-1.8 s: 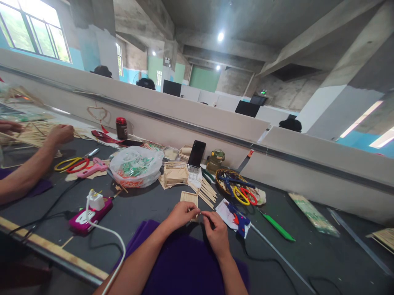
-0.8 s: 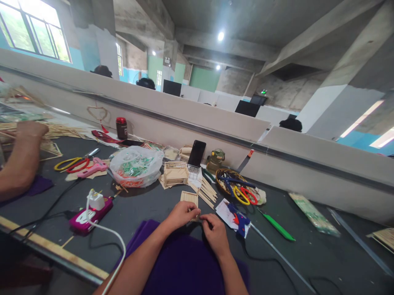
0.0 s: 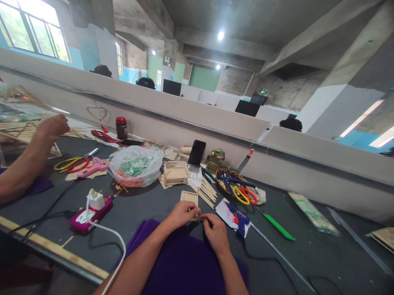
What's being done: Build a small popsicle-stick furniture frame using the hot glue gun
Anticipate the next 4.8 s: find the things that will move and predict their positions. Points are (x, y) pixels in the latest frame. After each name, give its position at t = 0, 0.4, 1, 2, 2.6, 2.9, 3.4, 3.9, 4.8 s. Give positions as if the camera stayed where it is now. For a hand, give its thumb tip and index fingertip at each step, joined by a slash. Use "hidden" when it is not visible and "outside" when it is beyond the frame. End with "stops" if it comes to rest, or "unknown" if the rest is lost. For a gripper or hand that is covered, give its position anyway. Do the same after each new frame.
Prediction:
left hand: (199, 209)/(197, 217) (199, 209)/(196, 218) (199, 209)/(197, 218) (199, 209)/(196, 218) (199, 210)/(197, 218) (199, 209)/(196, 217) (199, 209)/(197, 217) (198, 206)/(196, 215) (177, 188)/(178, 188)
right hand: (207, 220)/(200, 219) (207, 220)/(200, 218) (207, 219)/(201, 218) (207, 219)/(200, 218) (207, 219)/(201, 218) (207, 220)/(201, 219) (207, 220)/(200, 218) (207, 219)/(200, 218) (215, 216)/(209, 212)

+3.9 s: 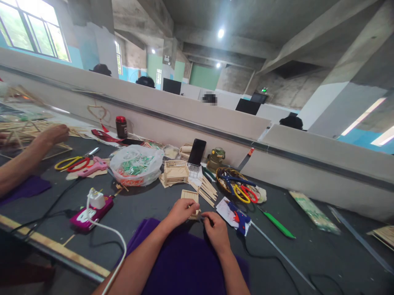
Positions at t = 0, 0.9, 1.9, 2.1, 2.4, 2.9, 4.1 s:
left hand: (198, 205)/(196, 214) (178, 187)/(178, 187) (181, 201)/(181, 197) (179, 197)/(181, 193) (178, 199)/(182, 191) (178, 198)/(180, 194) unknown
right hand: (207, 218)/(201, 217) (215, 214)/(210, 210) (216, 215)/(210, 211) (217, 217)/(211, 217) (203, 228)/(194, 226) (204, 226)/(196, 218) (212, 204)/(208, 195)

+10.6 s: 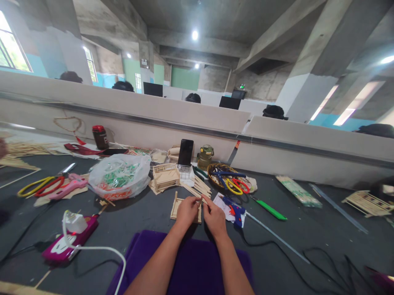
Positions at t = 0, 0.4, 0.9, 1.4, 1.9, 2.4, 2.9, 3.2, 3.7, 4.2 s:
left hand: (197, 204)/(201, 200) (197, 204)/(201, 200) (197, 204)/(201, 200) (197, 204)/(201, 200) (197, 204)/(201, 199) (197, 204)/(201, 200) (197, 204)/(201, 200) (198, 204)/(201, 200) (184, 194)/(187, 191) (165, 204)/(165, 198)

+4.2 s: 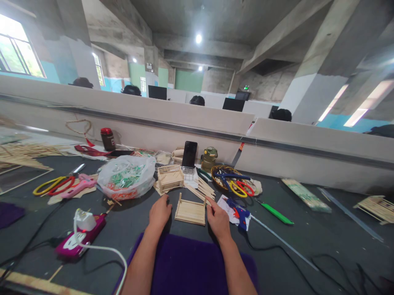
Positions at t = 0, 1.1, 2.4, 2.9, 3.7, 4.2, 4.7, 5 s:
long thin wooden stick: hidden hidden hidden hidden hidden (196, 185) (198, 187) (189, 198)
left hand: (170, 205)/(169, 199) (198, 221)/(199, 223) (181, 196)/(183, 195) (181, 198)/(182, 198) stops
right hand: (210, 206)/(206, 198) (209, 206)/(206, 197) (211, 206)/(206, 200) (211, 206)/(207, 200) (213, 196)/(211, 197) (204, 194)/(203, 195) (202, 189)/(200, 188) (201, 200)/(198, 201)

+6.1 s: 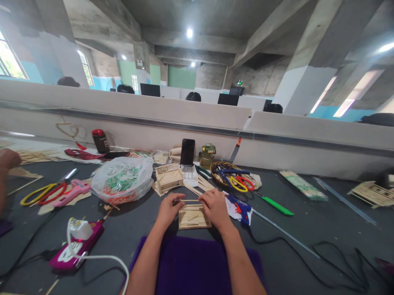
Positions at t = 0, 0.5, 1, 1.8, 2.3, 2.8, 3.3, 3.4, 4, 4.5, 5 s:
left hand: (183, 203)/(185, 197) (184, 202)/(187, 200) (185, 202)/(186, 200) (184, 202)/(186, 200) (184, 202)/(186, 200) (183, 202)/(186, 200) (183, 202)/(186, 201) (184, 202)/(186, 201) (184, 202)/(187, 201) (187, 201)/(188, 204) (194, 202)/(193, 206)
right hand: (202, 200)/(199, 201) (202, 200)/(199, 201) (213, 199)/(211, 198) (211, 200)/(209, 203) (210, 200)/(208, 203) (210, 200)/(208, 203) (209, 200)/(208, 203) (210, 200)/(208, 204) (210, 200)/(208, 204) (209, 199)/(207, 204) (199, 203)/(200, 208)

